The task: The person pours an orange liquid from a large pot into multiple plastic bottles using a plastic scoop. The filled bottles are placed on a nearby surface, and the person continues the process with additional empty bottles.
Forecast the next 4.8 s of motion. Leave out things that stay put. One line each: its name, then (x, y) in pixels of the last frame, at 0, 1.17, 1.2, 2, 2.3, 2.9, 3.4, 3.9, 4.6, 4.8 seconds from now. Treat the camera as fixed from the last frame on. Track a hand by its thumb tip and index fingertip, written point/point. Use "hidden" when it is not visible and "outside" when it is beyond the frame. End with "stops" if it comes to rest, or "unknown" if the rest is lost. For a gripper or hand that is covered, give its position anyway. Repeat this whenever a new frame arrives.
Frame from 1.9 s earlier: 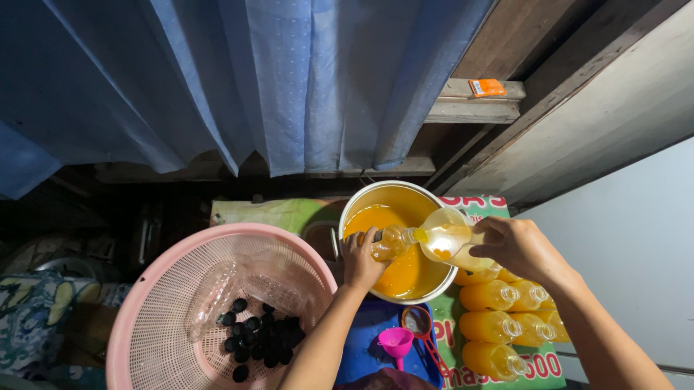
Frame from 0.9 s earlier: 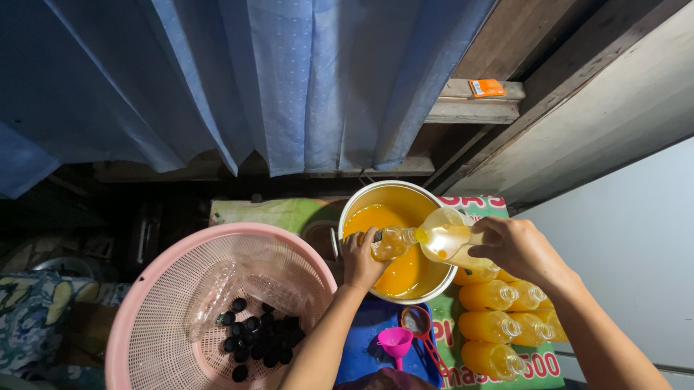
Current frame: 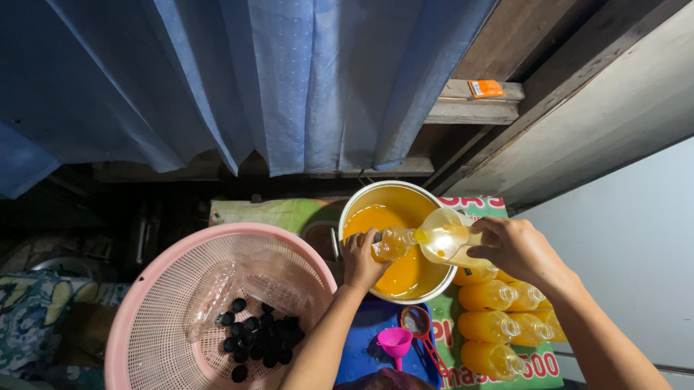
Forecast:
translucent plastic measuring scoop: (449, 237) (444, 237) (444, 237) (439, 236) (438, 235) (437, 234) (434, 232) (448, 228) (424, 257) (422, 261)
right hand: (471, 253)/(476, 231) (466, 251)/(470, 227) (466, 251)/(470, 228) (462, 250)/(465, 224) (459, 250)/(464, 224) (458, 248)/(463, 223) (460, 247)/(465, 221) (465, 249)/(475, 244) (436, 281)/(449, 269) (437, 285)/(451, 270)

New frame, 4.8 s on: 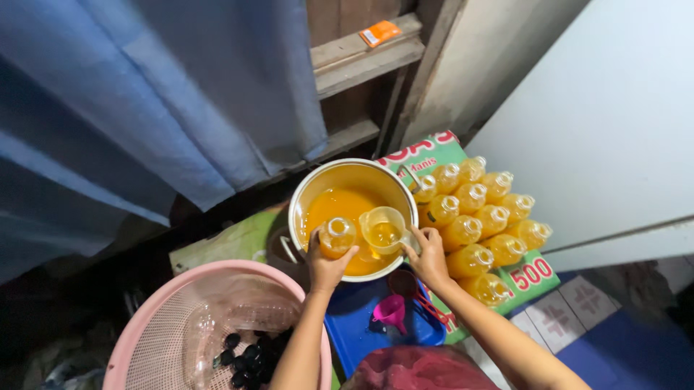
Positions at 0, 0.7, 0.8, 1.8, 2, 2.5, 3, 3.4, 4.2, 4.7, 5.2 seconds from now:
clear plastic bottle: (337, 237) (373, 261) (395, 267) (557, 277) (549, 280) (503, 276) (503, 278) stops
clear plastic bottle: (258, 317) (258, 317) (258, 317) (258, 317) (258, 317) (258, 317) (258, 317) (258, 317) (243, 312) (264, 324) (243, 330)
left hand: (356, 247)/(329, 229) (395, 274)/(365, 241) (417, 285)/(385, 244) (476, 321)/(485, 276) (467, 334)/(481, 291) (461, 340)/(473, 297) (465, 336)/(468, 299) (363, 325)/(365, 310) (255, 302)/(232, 326) (247, 316)/(261, 314) (233, 354)/(269, 334)
right hand: (405, 247)/(412, 228) (408, 276)/(404, 241) (411, 292)/(412, 244) (561, 274)/(576, 259) (553, 278)/(567, 265) (503, 277)/(515, 266) (504, 282)/(518, 258) (408, 305)/(403, 281) (287, 369)/(280, 359) (271, 373)/(246, 334) (249, 354)/(244, 303)

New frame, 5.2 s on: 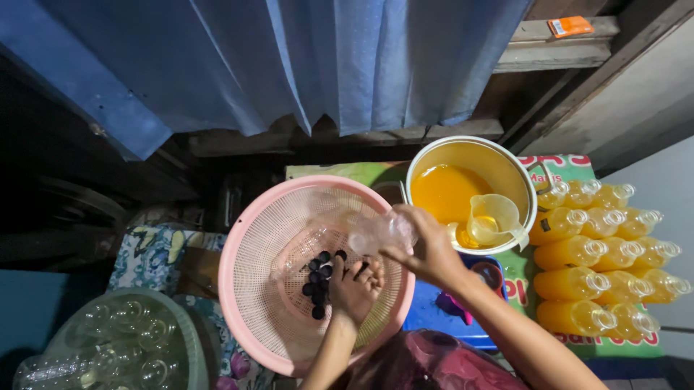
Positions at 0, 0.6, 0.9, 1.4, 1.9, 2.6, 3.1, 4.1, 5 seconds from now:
translucent plastic measuring scoop: (493, 220) (493, 220) (493, 220) (493, 220) (493, 220) (493, 209) (471, 211) (463, 214) (524, 185)
clear plastic bottle: (380, 233) (418, 228) (420, 226) (400, 231) (447, 244) (437, 238) (425, 209) (434, 185) (445, 197)
left hand: (336, 259)/(364, 260) (337, 263)/(358, 265) (337, 261)/(358, 263) (386, 230)/(387, 213) (459, 239)/(438, 205) (445, 226)/(429, 201) (423, 195)/(396, 178) (453, 195)/(431, 168) (460, 211)/(439, 180)
right hand: (384, 252)/(396, 209) (413, 241)/(430, 197) (421, 239)/(439, 196) (436, 274)/(450, 240) (494, 281)/(495, 271) (501, 225)/(520, 222) (488, 214)/(495, 215) (470, 224)/(474, 221) (549, 199)/(560, 184)

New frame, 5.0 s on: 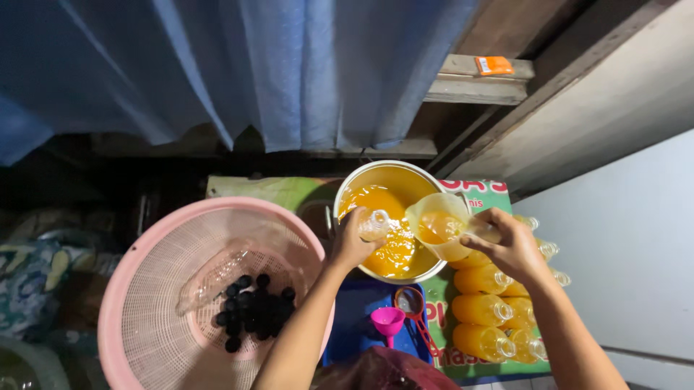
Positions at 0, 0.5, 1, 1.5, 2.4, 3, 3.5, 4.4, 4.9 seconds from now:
translucent plastic measuring scoop: (441, 224) (433, 232) (423, 233) (421, 233) (421, 233) (421, 233) (420, 232) stops
right hand: (463, 240)/(474, 225) (457, 243)/(468, 219) (447, 243)/(454, 219) (443, 245)/(451, 218) (442, 244)/(452, 218) (442, 243)/(451, 217) (439, 244)/(449, 217) stops

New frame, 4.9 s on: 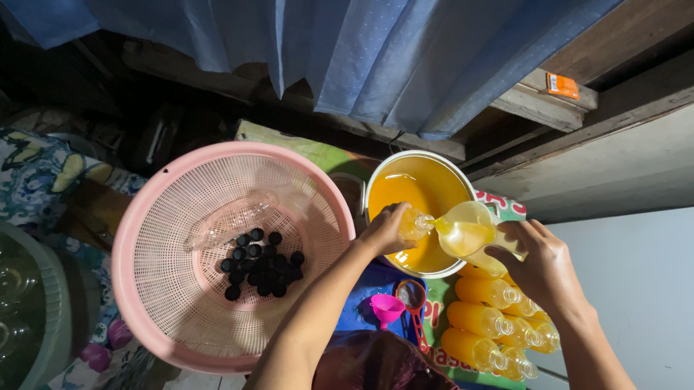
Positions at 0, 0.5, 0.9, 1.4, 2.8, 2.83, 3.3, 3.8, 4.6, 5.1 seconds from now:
translucent plastic measuring scoop: (470, 233) (470, 232) (469, 232) (468, 232) (462, 232) (461, 232) (460, 230) (457, 229) (466, 219) (434, 223)
left hand: (414, 245)/(408, 203) (415, 245)/(409, 202) (416, 244)/(410, 202) (415, 244)/(410, 203) (415, 244)/(411, 205) (415, 244)/(411, 205) (414, 245)/(410, 207) (415, 246)/(409, 206) (414, 244)/(407, 207) (424, 234)/(410, 198)
right hand: (488, 251)/(502, 226) (486, 251)/(501, 226) (485, 251)/(499, 226) (486, 250)/(498, 225) (477, 249)/(485, 224) (477, 250)/(485, 225) (474, 247)/(481, 221) (469, 244)/(472, 217) (489, 230)/(498, 208) (442, 234)/(441, 226)

